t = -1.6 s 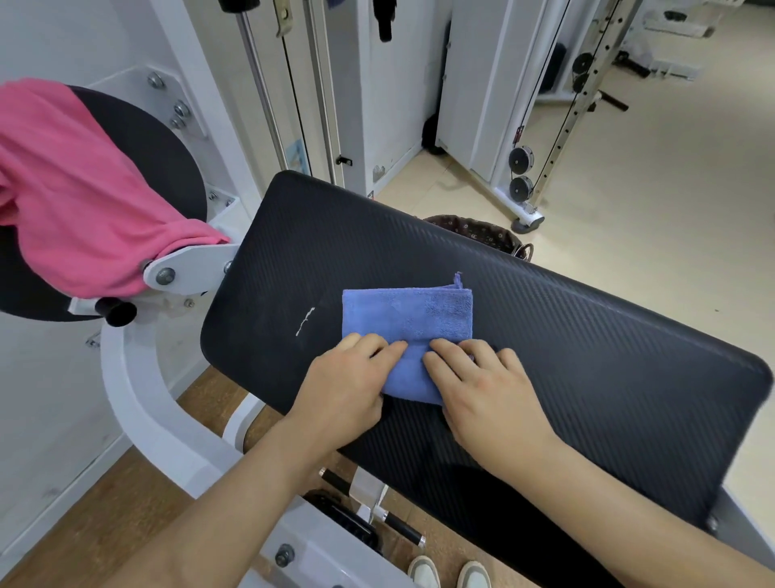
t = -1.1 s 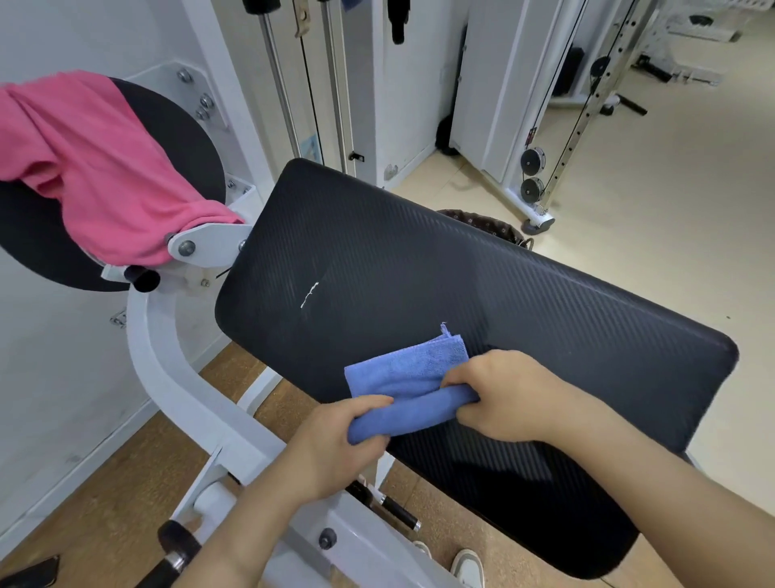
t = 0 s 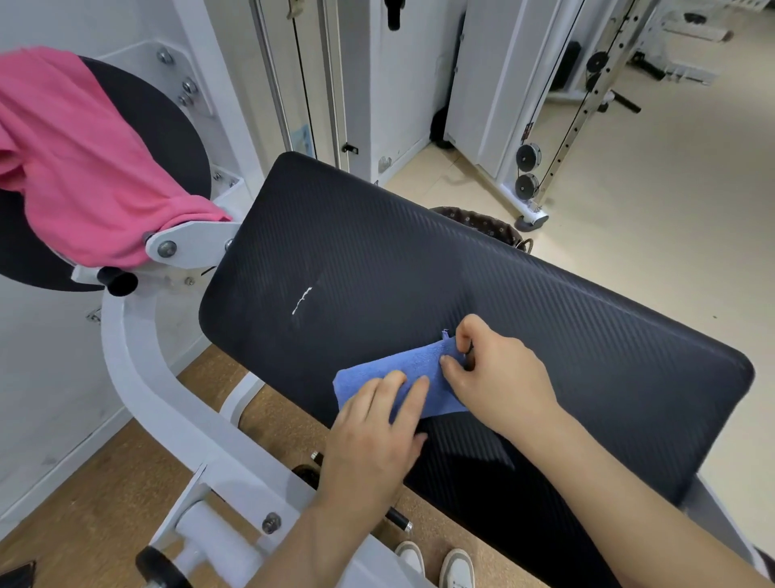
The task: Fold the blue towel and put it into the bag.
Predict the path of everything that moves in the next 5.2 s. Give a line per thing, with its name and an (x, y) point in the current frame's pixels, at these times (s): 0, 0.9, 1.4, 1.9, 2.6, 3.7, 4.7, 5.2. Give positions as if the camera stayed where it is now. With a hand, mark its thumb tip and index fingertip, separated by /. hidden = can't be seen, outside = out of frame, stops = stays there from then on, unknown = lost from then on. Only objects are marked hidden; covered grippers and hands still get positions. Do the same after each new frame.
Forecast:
blue towel: (403, 376) (427, 432) (512, 502) (685, 490) hidden outside (666, 161) (494, 218)
left hand: (417, 435)/(418, 386) (404, 423)/(421, 377) (500, 429)/(499, 379) (682, 562)/outside unknown
right hand: (447, 353)/(468, 351) (442, 405)/(430, 355) (475, 455)/(461, 391) (715, 516)/(701, 572) outside outside (640, 168)/(618, 168) (494, 207)/(484, 205)

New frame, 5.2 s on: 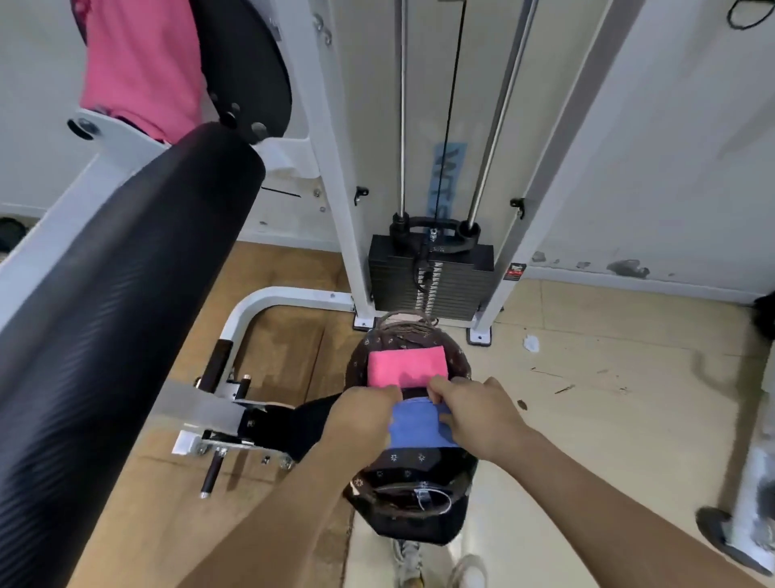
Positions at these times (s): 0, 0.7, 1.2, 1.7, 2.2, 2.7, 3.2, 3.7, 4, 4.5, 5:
blue towel: (419, 424) (417, 402) stops
left hand: (379, 416)/(389, 403) (381, 399)/(389, 384) (392, 404)/(397, 383) (394, 396)/(391, 384) (395, 397)/(389, 376) (387, 348)/(400, 343) (557, 194)/(606, 176) unknown
right hand: (446, 417)/(438, 398) (433, 402)/(425, 390) (435, 392)/(424, 378) (432, 376)/(425, 376) (441, 362)/(434, 376) (493, 308)/(475, 310) (760, 118)/(750, 82) unknown

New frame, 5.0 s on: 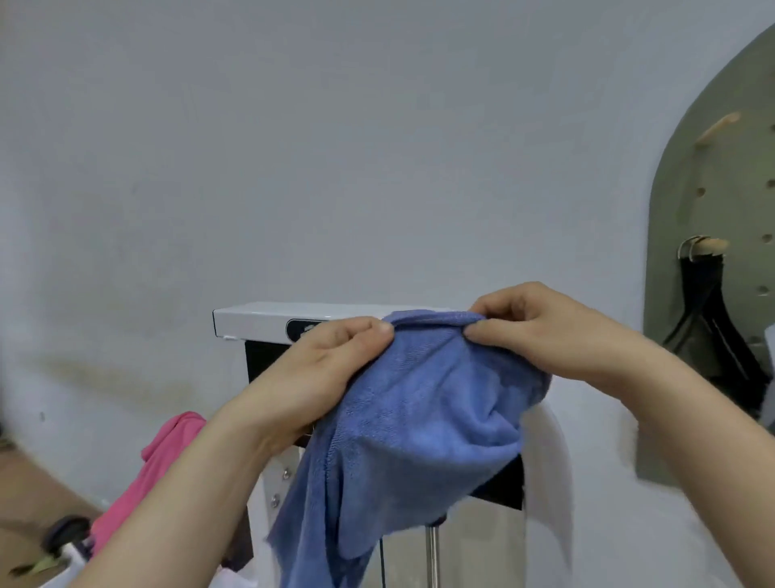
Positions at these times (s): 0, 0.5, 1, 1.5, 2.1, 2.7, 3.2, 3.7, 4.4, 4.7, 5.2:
blue towel: (406, 430) outside hidden hidden hidden hidden hidden outside outside outside outside
right hand: (466, 333)/(463, 354) outside unknown

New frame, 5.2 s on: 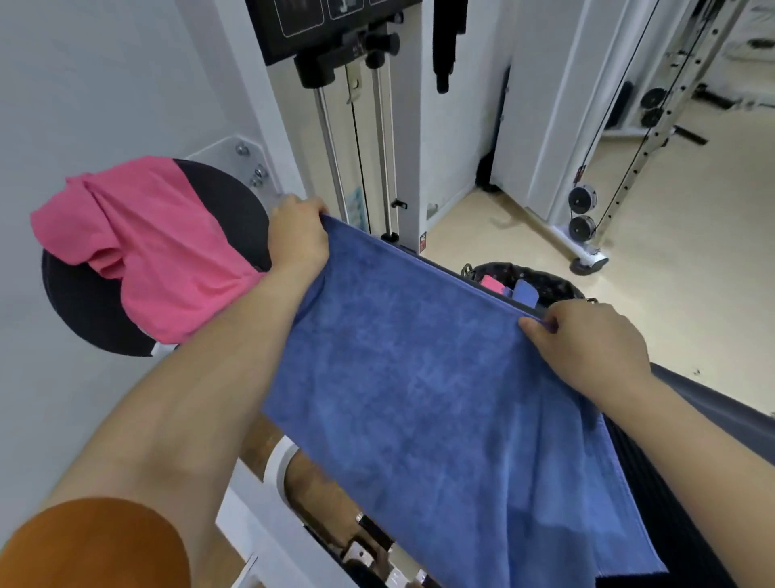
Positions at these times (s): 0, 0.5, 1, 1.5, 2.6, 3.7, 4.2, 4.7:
blue towel: (436, 406) (449, 406) (434, 418) (455, 435) (557, 490) (500, 442) (492, 420) (504, 434)
left hand: (300, 222)/(319, 213) (439, 334)/(411, 285) outside outside/(583, 539) outside (334, 252)/(341, 234) (347, 219)/(356, 210) outside/(693, 582)
right hand: (527, 314)/(556, 343) (521, 316)/(553, 339) (628, 539)/(661, 518) (637, 487)/(672, 498) outside (584, 372)/(597, 375) (589, 315)/(592, 321) outside/(773, 398)

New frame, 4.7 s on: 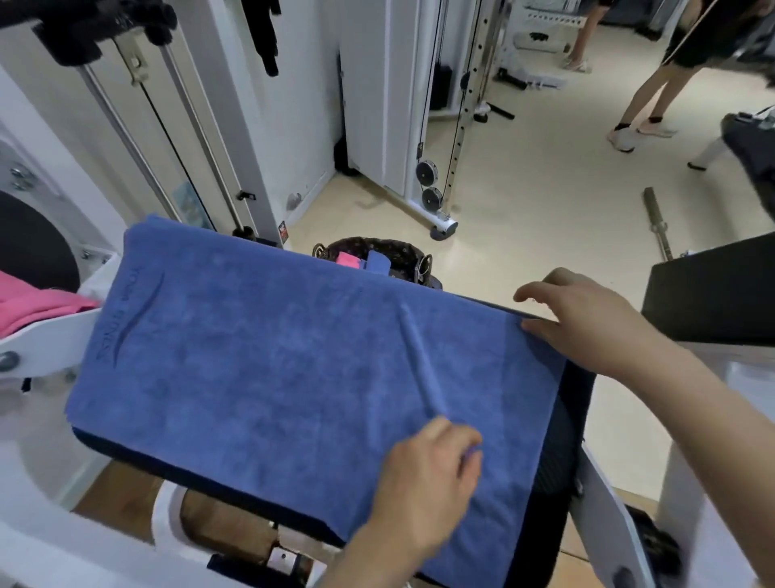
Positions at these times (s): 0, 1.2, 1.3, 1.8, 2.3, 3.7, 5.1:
blue towel: (327, 382) (294, 383) (284, 379) (221, 361) (237, 348) (308, 474) (352, 414)
left hand: (479, 454)/(474, 446) (298, 490)/(318, 462) (230, 475)/(250, 462) (40, 420)/(44, 415) (61, 398)/(73, 398) outside (247, 277)/(257, 255)
right hand: (521, 319)/(514, 296) (380, 272)/(376, 272) (331, 249)/(331, 254) (160, 201)/(154, 214) (131, 216)/(145, 214) (472, 329)/(485, 343) (479, 310)/(470, 303)

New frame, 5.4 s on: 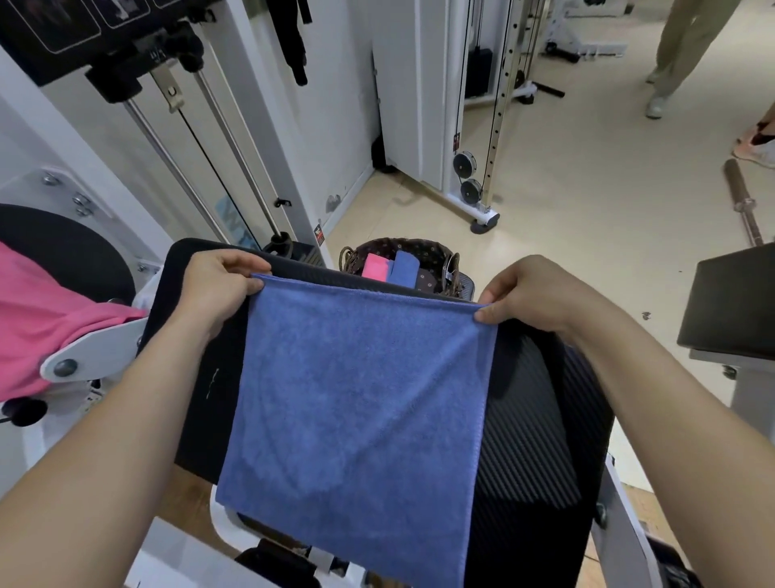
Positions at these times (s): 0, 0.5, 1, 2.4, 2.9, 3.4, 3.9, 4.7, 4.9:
blue towel: (360, 418) (356, 402) (361, 399) (348, 405) (344, 382) (359, 354) (362, 349) stops
left hand: (258, 288)/(267, 268) (263, 263)/(268, 252) (234, 442)/(227, 440) (191, 478)/(201, 460) (185, 387)/(197, 377) (262, 272)/(267, 274) (250, 266)/(262, 281) (259, 359)/(255, 351) (256, 364)/(255, 357)
right hand: (477, 318)/(483, 313) (476, 286)/(473, 287) (417, 556)/(424, 531) (411, 579)/(417, 582) (437, 441)/(423, 428) (491, 325)/(477, 324) (484, 314)/(477, 319) (440, 446)/(442, 418) (460, 433)/(441, 415)

